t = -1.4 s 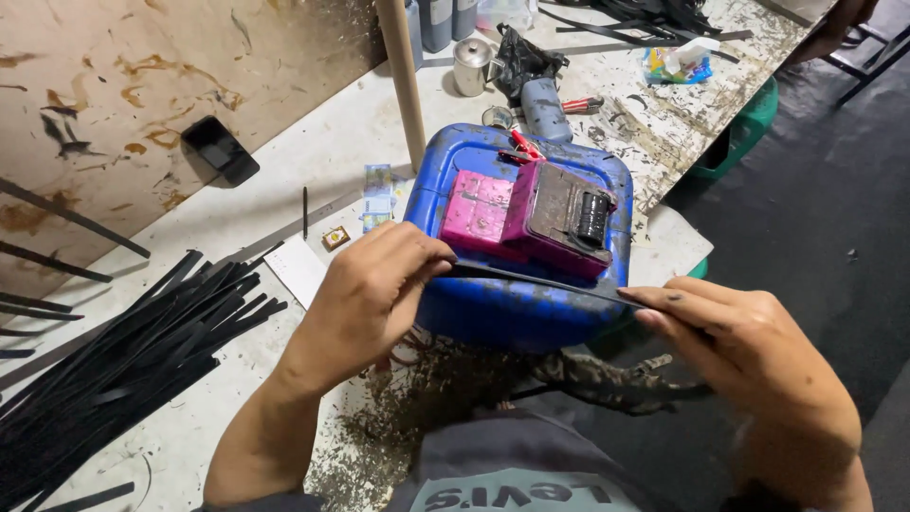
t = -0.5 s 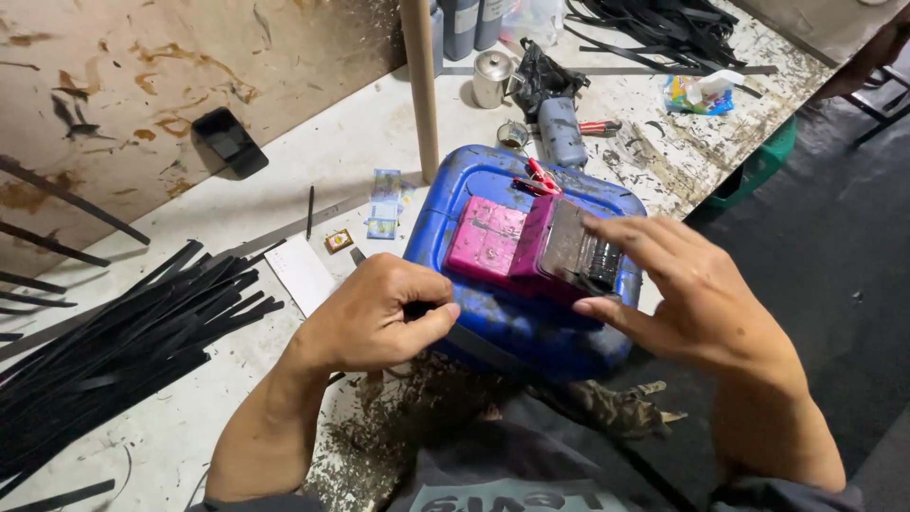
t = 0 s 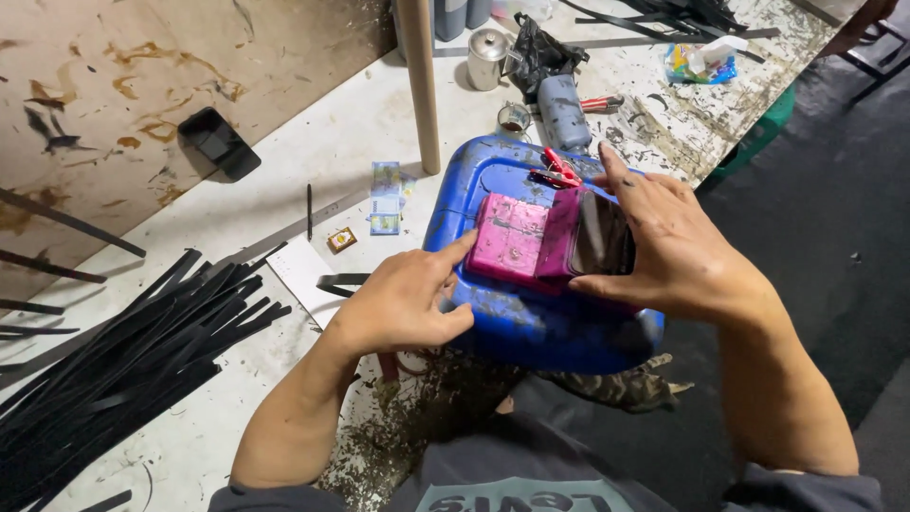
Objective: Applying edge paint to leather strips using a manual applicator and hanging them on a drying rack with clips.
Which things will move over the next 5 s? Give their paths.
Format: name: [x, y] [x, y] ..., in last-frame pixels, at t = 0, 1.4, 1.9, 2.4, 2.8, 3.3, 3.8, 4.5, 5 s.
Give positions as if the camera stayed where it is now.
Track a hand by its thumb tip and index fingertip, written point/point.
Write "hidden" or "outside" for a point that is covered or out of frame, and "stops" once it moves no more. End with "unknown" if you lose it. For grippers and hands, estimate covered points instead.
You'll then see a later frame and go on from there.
black leather strip: [341, 282] [571, 279] [637, 258] [624, 227] [607, 229] [608, 224] [492, 175] stops
pink edge paint roller applicator: [552, 239] [619, 264] stops
left hand: [462, 307]/[478, 232] [554, 286]/[564, 232] [620, 253]/[612, 244] [606, 223]/[603, 215] [589, 215]/[581, 217] [590, 219]/[588, 221] [588, 223]/[593, 227] [604, 235]/[606, 237] [605, 235]/[603, 236]
right hand: [580, 291]/[605, 147] [661, 335]/[649, 321] [673, 278]/[661, 262] [680, 250]/[670, 238] [644, 245]/[638, 234] [635, 239]/[644, 233] [648, 247]/[656, 244] [651, 242]/[645, 240] [669, 251]/[664, 246]

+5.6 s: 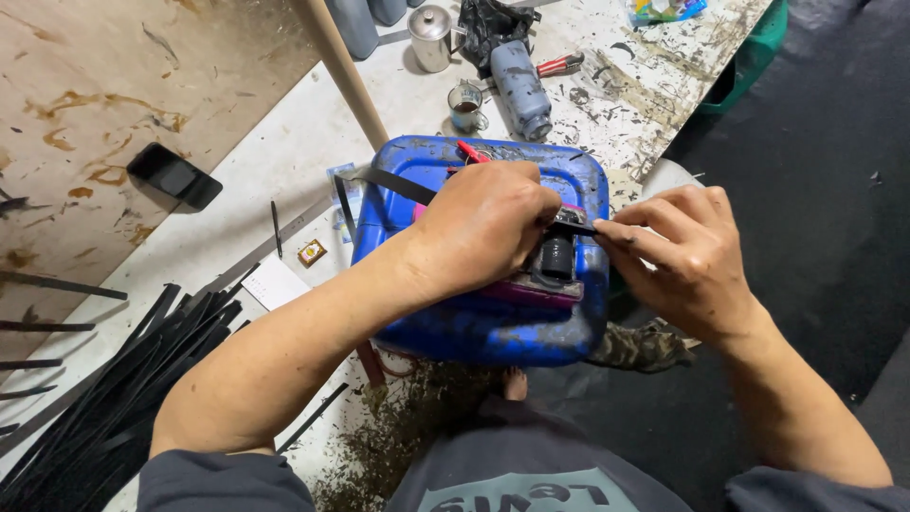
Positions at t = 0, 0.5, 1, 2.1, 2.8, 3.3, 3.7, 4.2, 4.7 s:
black leather strip: [401, 185] [402, 184] [401, 190] [400, 192] [396, 190] [399, 191] [401, 196] [400, 208] [399, 220]
right hand: [604, 231]/[595, 228] [617, 236]/[631, 248] [608, 232]/[618, 239] [585, 230]/[594, 232] [607, 238]/[619, 248] [579, 230]/[588, 228] [590, 238]/[595, 231] [603, 244]/[612, 242] [608, 244]/[621, 251]

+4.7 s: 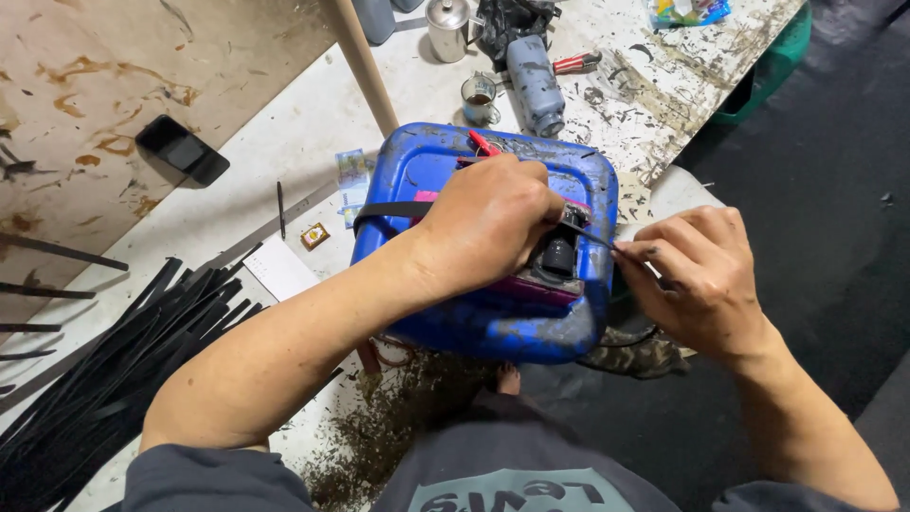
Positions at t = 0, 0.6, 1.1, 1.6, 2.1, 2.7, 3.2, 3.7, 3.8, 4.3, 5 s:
black leather strip: [407, 209] [577, 226] [580, 228] [587, 231] [589, 233] stops
right hand: [615, 247]/[628, 255] [613, 238]/[626, 243] [609, 241]/[615, 236] [623, 248]/[635, 253] [631, 249]/[646, 259] [626, 250]/[643, 255] [630, 250]/[647, 259] [621, 248]/[638, 253] [631, 251]/[648, 257] [625, 248]/[645, 256] [623, 253]/[638, 257]

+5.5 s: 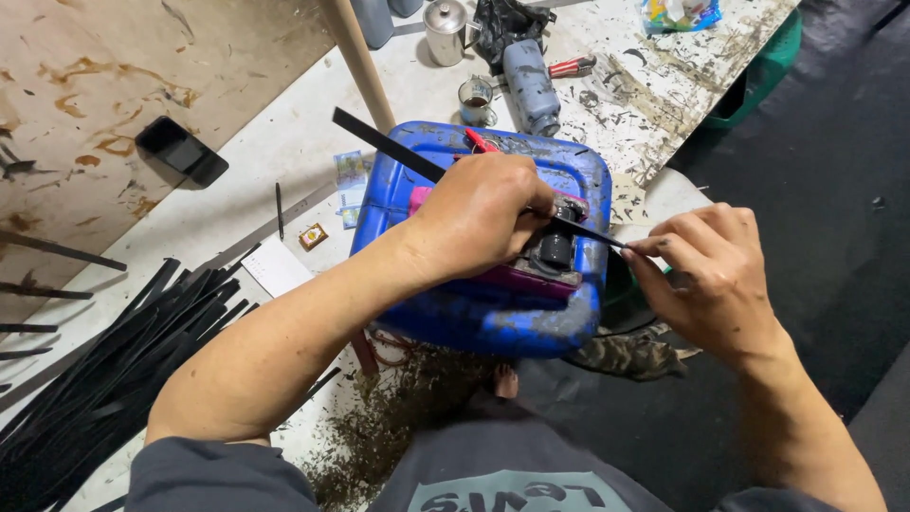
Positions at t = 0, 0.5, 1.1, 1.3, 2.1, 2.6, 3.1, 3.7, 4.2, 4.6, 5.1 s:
black leather strip: [586, 232] [585, 232] [590, 231] [582, 226] [589, 226] [584, 222] [589, 222] [610, 227] [634, 236] [670, 252] [692, 340]
left hand: [536, 223]/[537, 227] [539, 224]/[540, 224] [543, 221]/[542, 223] [536, 217]/[539, 225] [542, 217]/[543, 218] [545, 213]/[543, 216] [542, 209]/[561, 218] [557, 199]/[594, 183] [576, 204]/[616, 171] [619, 214]/[655, 143] [678, 332]/[647, 341]
right hand: [624, 248]/[640, 253] [621, 244]/[640, 252] [625, 243]/[644, 251] [592, 232]/[604, 231] [612, 232]/[633, 241] [596, 225]/[617, 232] [608, 227]/[623, 231] [633, 231]/[656, 241] [662, 244]/[683, 252] [694, 265]/[717, 283] [685, 344]/[704, 356]

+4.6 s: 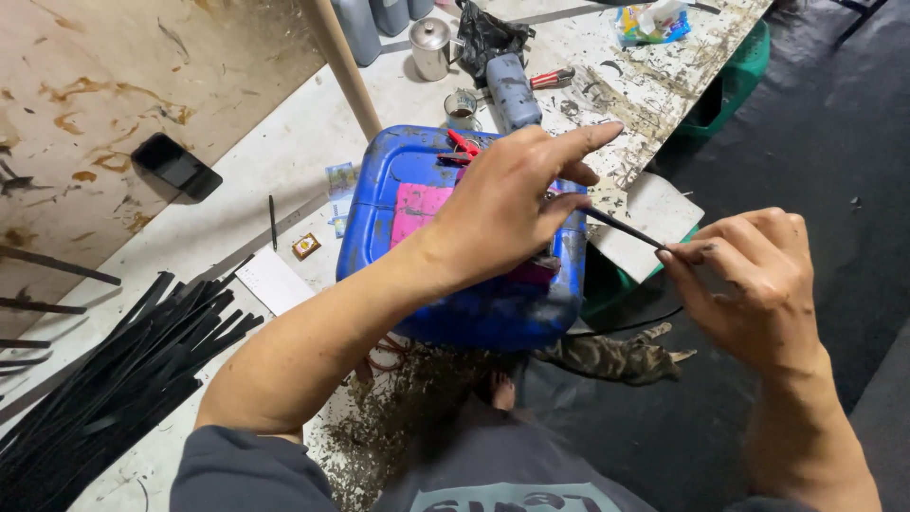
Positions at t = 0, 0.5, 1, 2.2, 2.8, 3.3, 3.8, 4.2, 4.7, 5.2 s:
black leather strip: [637, 235] [657, 311] [640, 443] outside outside outside hidden hidden hidden hidden
left hand: [587, 201]/[613, 132] [639, 300]/[613, 312] [637, 470]/[626, 471] outside outside outside outside outside outside outside
right hand: [662, 249]/[684, 264] [653, 319]/[672, 330] [625, 442]/[667, 434] outside outside outside unknown

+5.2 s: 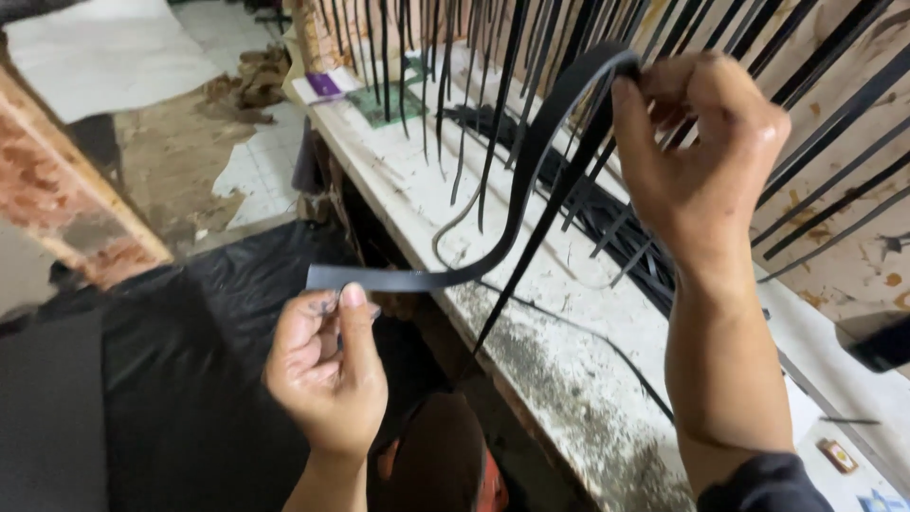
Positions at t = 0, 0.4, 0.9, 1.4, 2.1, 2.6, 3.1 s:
black leather strip: [597, 60] outside hidden hidden hidden hidden hidden
left hand: [351, 296]/[346, 303] outside unknown
right hand: [631, 85]/[648, 114] outside outside outside unknown

